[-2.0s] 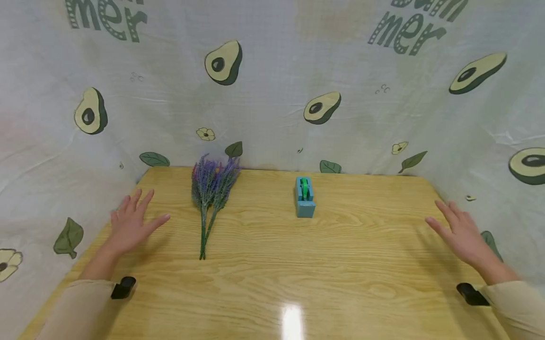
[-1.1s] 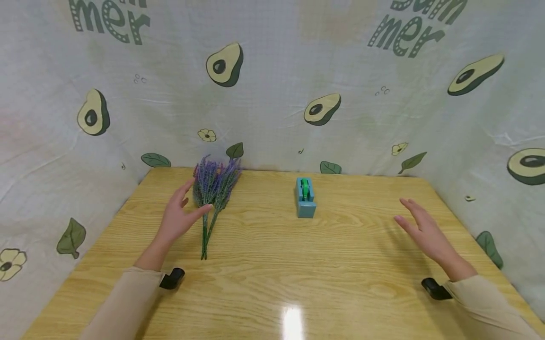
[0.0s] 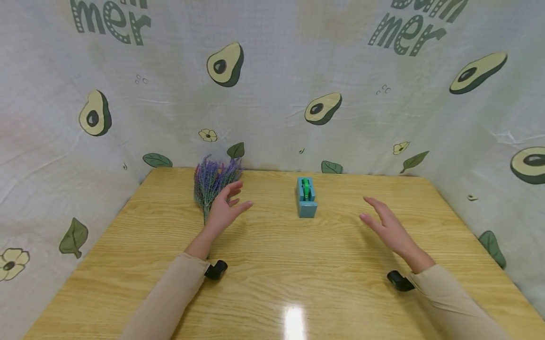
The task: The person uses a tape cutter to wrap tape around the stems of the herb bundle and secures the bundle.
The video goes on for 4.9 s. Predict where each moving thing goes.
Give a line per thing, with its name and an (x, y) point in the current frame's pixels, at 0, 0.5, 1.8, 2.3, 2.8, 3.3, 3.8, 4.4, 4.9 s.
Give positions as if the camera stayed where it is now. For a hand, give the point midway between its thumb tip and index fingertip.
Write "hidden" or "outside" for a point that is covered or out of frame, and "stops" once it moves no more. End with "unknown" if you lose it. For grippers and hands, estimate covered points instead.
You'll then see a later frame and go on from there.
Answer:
left hand: (248, 193) (263, 194) (302, 205) (305, 199) stops
right hand: (367, 208) (353, 206) (323, 206) (317, 210) (316, 210) (312, 205) stops

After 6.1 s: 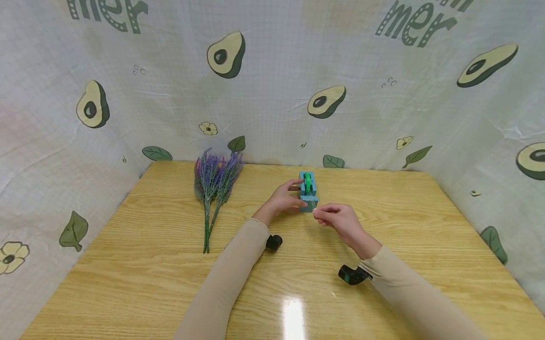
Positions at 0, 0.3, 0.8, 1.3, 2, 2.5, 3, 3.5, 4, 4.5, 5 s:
artificial lavender bundle: (214, 191) (214, 191) (214, 191) (214, 191) (214, 191) (214, 191) (214, 191) (214, 191) (218, 192) (230, 194) (234, 196)
strip of clear tape: (313, 209) (314, 214) (316, 225) (315, 234) (315, 243) (317, 243) (318, 242) (318, 243) (319, 243) (319, 242) (319, 239)
left hand: (308, 193) (308, 193) (308, 193) (308, 193) (297, 191) (268, 187) (235, 187) (205, 201) (207, 217) (207, 221) (197, 219)
right hand: (316, 213) (317, 218) (319, 231) (318, 240) (317, 247) (318, 248) (320, 247) stops

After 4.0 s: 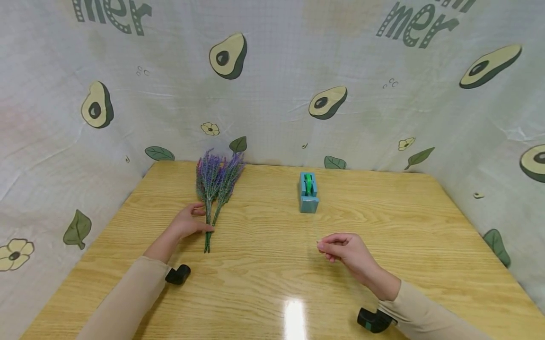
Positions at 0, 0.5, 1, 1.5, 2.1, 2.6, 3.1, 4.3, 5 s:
artificial lavender bundle: (216, 191) (228, 193) (232, 195) (236, 212) (260, 240) (292, 250) (319, 244) (376, 232) (365, 233)
strip of clear tape: (318, 244) (318, 243) (319, 239) (322, 228) (324, 221) (325, 219) (325, 221) (313, 233) (310, 236)
left hand: (208, 216) (208, 220) (198, 218) (192, 229) (210, 243) (241, 248) (278, 242) (316, 232) (302, 236)
right hand: (320, 248) (320, 248) (321, 245) (325, 234) (328, 225) (330, 223) (328, 225) (316, 237) (312, 240)

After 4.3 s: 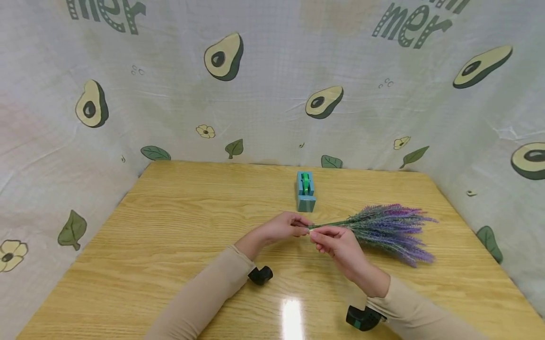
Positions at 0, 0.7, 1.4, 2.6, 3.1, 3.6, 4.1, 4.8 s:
artificial lavender bundle: (373, 230) (362, 230) (381, 253) (376, 238) (376, 236) (387, 223) (394, 241) (395, 240)
strip of clear tape: (310, 231) (308, 234) (306, 241) (307, 244) (308, 241) stops
left hand: (313, 231) (300, 235) (305, 230) (302, 245) (305, 244) (303, 237) (304, 239) (307, 243)
right hand: (313, 235) (309, 238) (307, 246) (307, 251) (309, 247) (310, 251) (317, 238) (321, 245)

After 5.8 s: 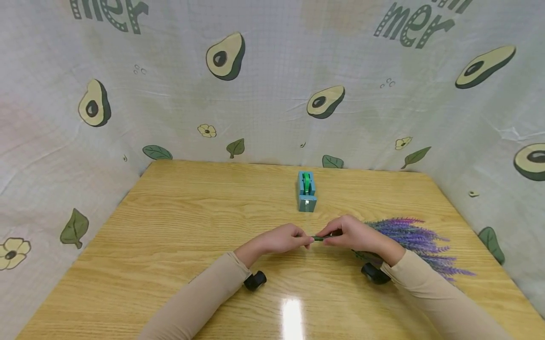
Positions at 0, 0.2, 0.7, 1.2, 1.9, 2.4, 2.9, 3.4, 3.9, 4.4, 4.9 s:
artificial lavender bundle: (395, 238) (395, 237) (395, 237) (395, 237) (395, 239) (394, 237) (393, 235) (392, 235) (393, 231) (387, 228) (384, 225)
left hand: (313, 247) (312, 248) (308, 249) (315, 247) (314, 235) (314, 238) (313, 237) (307, 237) (311, 235) (308, 234) (305, 231)
right hand: (322, 244) (322, 242) (323, 242) (322, 242) (323, 241) (322, 243) (323, 244) (323, 242) (325, 242) (324, 238) (323, 233)

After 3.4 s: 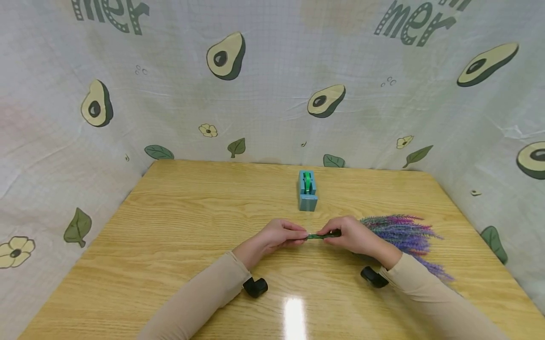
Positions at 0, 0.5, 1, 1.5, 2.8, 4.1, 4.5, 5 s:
artificial lavender bundle: (393, 234) (393, 230) (387, 227) (384, 224) (386, 222) (389, 231) (388, 224) (389, 228)
strip of clear tape: (311, 236) (312, 234) (310, 231) (310, 228) (310, 226) (310, 223) stops
left hand: (308, 236) (311, 234) (308, 233) (306, 230) (306, 227) (307, 221) (307, 222) (306, 217)
right hand: (323, 241) (326, 241) (325, 237) (323, 232) (323, 229) stops

